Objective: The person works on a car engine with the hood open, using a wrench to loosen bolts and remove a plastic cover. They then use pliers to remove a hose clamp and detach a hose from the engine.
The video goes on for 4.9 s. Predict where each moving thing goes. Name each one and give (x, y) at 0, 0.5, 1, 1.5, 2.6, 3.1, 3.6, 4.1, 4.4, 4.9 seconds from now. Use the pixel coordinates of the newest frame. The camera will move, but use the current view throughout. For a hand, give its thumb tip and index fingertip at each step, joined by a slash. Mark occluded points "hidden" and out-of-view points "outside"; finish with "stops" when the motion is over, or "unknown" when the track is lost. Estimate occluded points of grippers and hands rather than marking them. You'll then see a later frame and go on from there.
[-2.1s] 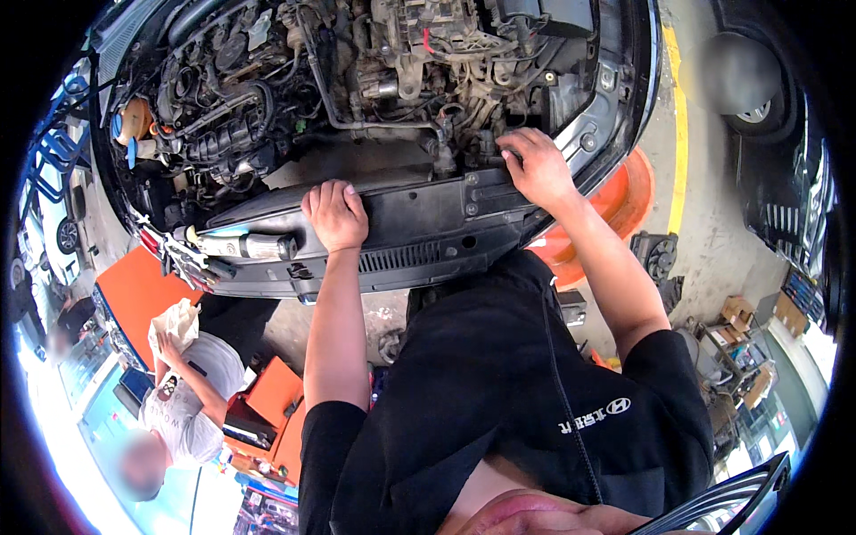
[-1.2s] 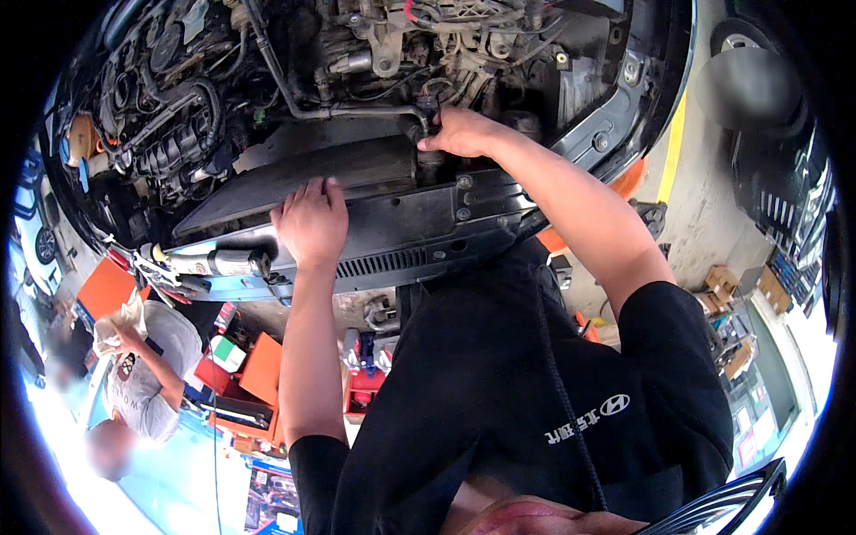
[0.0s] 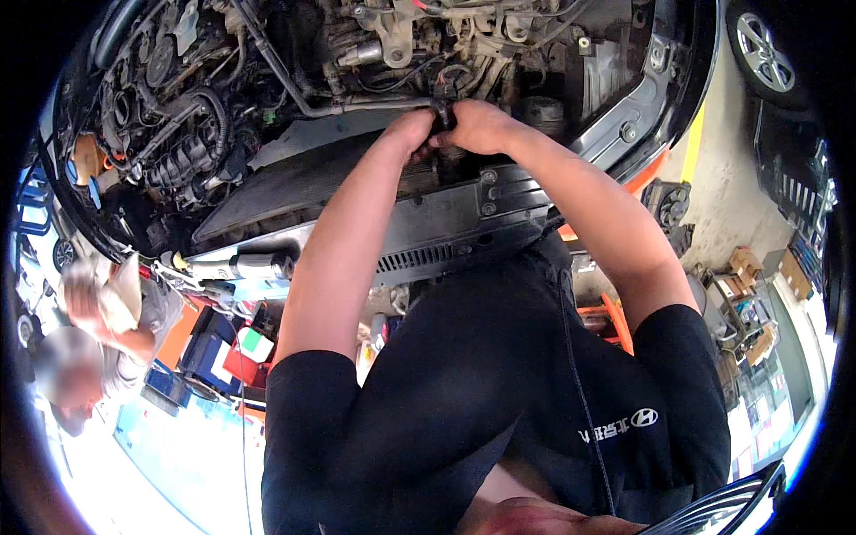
left hand: (437, 115)/(437, 135) (434, 132)/(435, 135) (404, 170)/(398, 159) (377, 286)/(375, 278) (389, 273)/(382, 257) (427, 345)/(429, 346) (468, 348)/(463, 347) (522, 329)/(525, 324) (539, 304)/(544, 296) (518, 325)/(525, 317)
right hand: (435, 148)/(451, 133) (437, 154)/(462, 141) (471, 149)/(475, 122) (502, 164)/(498, 142) (502, 163)/(495, 142) (446, 243)/(415, 236) (391, 349)/(378, 346) (407, 387)/(404, 383) (410, 386)/(409, 383) (413, 381)/(412, 377)

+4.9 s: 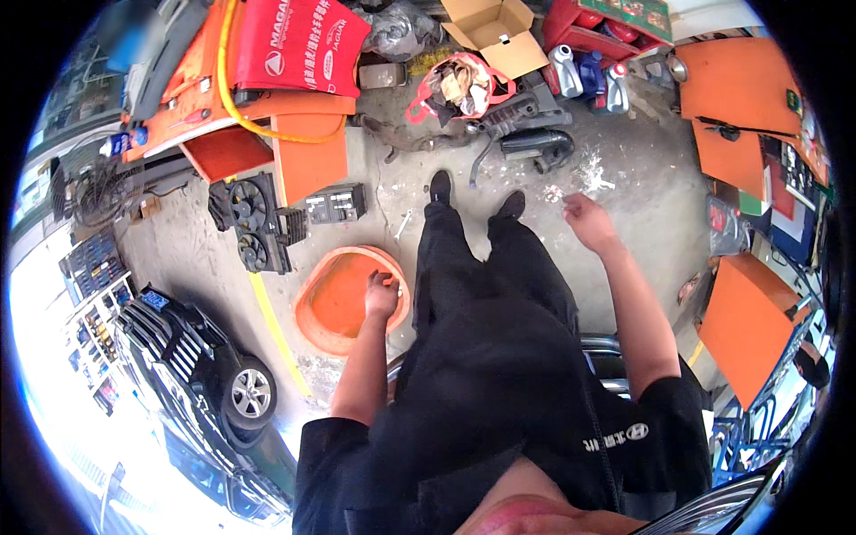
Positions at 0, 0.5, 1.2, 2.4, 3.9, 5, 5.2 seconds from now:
long bent dusty intake pipe with black rubber end: (412, 143) (406, 143) (412, 178) (573, 389) (497, 526) (502, 483) (501, 484)
left hand: (397, 282)/(389, 276) (402, 152)/(379, 161) (410, 178)/(399, 191) (588, 425)/(611, 403) (516, 486)/(522, 495) (528, 449)/(524, 445) (530, 451)/(524, 446)
right hand: (566, 213)/(566, 201) (523, 287)/(525, 287) (486, 279)/(486, 279) (521, 474)/(535, 473) outside (483, 508)/(481, 507) (480, 511)/(475, 509)

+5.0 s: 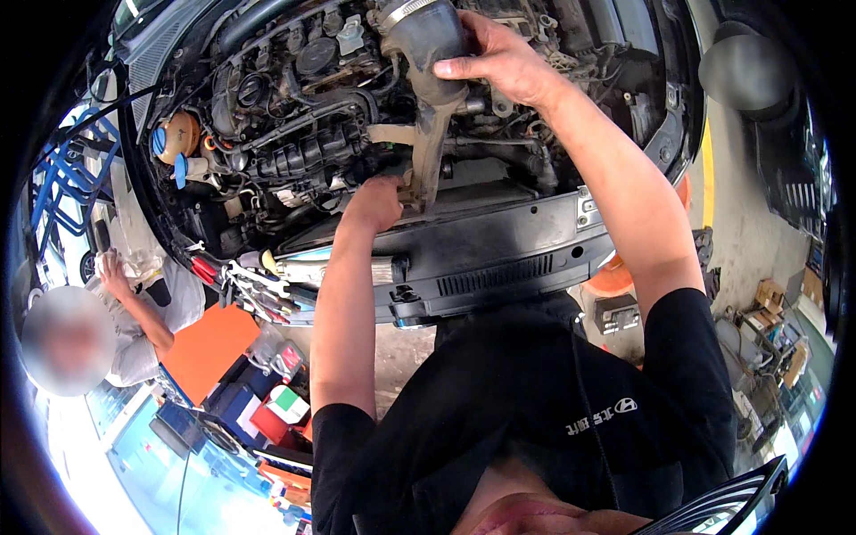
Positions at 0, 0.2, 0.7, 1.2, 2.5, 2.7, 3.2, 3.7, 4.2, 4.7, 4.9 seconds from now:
long bent dusty intake pipe with black rubber end: (425, 167) (428, 168) (434, 165) (437, 164) (429, 176) (418, 180) (382, 191) (413, 196) (416, 199) (411, 203) (409, 202)
left hand: (393, 201)/(400, 185) (387, 197)/(398, 184) (385, 195)/(390, 189) (382, 186)/(391, 177) (405, 199)/(398, 179) (419, 200)/(408, 171) (394, 194)/(381, 186) (409, 194)/(386, 192) (419, 203)/(384, 195) (408, 211)/(362, 193) (401, 209)/(361, 188)
right hand: (443, 60)/(434, 17) (457, 61)/(455, 13) (468, 89)/(468, 40) (492, 80)/(506, 51) (445, 181)/(460, 137) (416, 194)/(431, 146) (398, 212)/(392, 169) (439, 198)/(436, 182) (430, 207)/(417, 176) stops

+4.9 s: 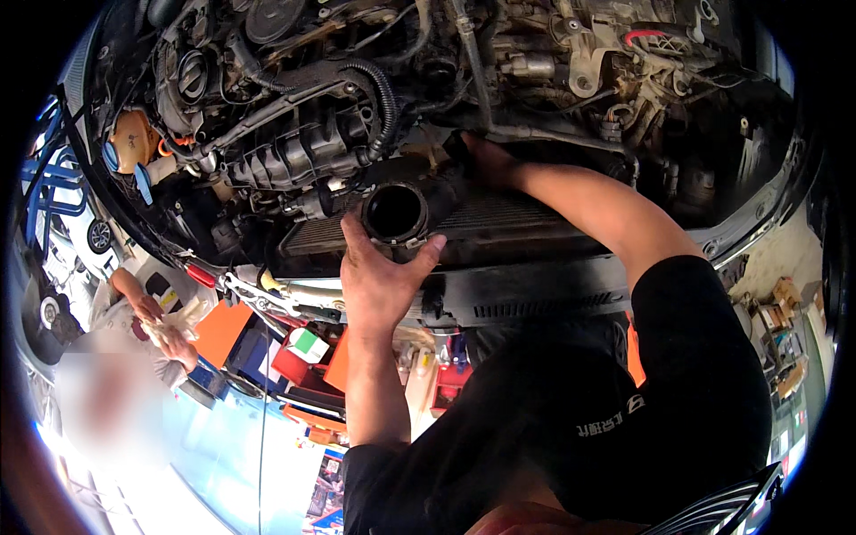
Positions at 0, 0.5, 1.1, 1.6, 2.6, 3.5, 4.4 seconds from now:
long bent dusty intake pipe with black rubber end: (439, 190) (427, 197) (433, 202) (432, 205) (444, 177) (433, 170) (446, 133)
left hand: (432, 240)/(375, 205) (421, 253)/(369, 206) (417, 249)/(368, 213) (418, 250)/(373, 218) (445, 203)/(401, 172) (320, 227)/(318, 237) (281, 219)/(270, 206)
right hand: (456, 173)/(454, 136) (439, 168)/(435, 146) (434, 149)/(444, 135) (439, 120)/(436, 129) (453, 124)/(465, 108) (434, 123)/(448, 104) (438, 110)/(462, 101)

